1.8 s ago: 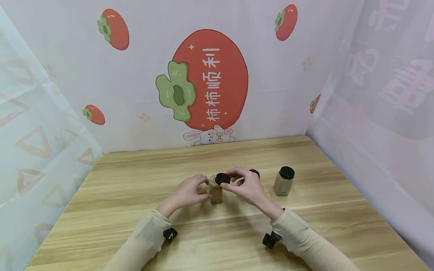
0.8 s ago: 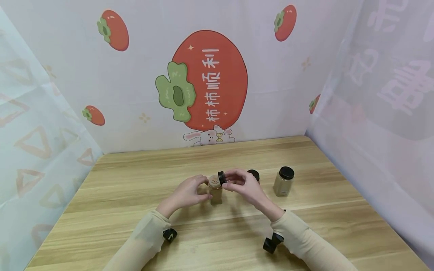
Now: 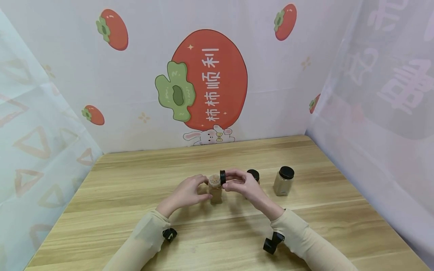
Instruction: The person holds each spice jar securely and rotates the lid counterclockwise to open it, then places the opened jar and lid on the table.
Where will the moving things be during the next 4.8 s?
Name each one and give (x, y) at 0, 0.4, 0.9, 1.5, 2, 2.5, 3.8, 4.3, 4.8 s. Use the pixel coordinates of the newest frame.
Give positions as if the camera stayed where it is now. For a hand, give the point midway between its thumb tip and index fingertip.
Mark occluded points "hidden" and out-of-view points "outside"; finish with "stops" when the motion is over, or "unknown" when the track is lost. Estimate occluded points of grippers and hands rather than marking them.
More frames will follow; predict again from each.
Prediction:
black spice jar lid: (222, 177) (222, 178) (223, 178) (223, 179) (222, 182) (223, 188) (221, 209) (219, 214) (218, 218)
right hand: (223, 181) (222, 181) (223, 181) (225, 181) (224, 183) (224, 190) (221, 213) (220, 217) (219, 220)

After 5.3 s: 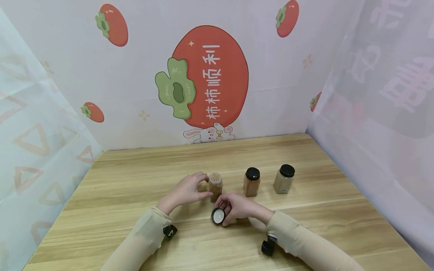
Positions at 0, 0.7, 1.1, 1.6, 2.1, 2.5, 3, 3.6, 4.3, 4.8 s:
left hand: (211, 189) (211, 189) (211, 189) (211, 189) (211, 189) (208, 189) (203, 192) (210, 200) (222, 207) (235, 207)
right hand: (219, 218) (220, 220) (221, 220) (221, 220) (223, 219) (229, 216) (238, 211) (247, 205) (257, 197) (263, 193)

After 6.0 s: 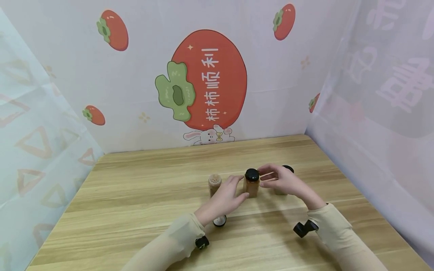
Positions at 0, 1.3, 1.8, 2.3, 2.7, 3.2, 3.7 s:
right hand: (260, 178) (252, 175) stops

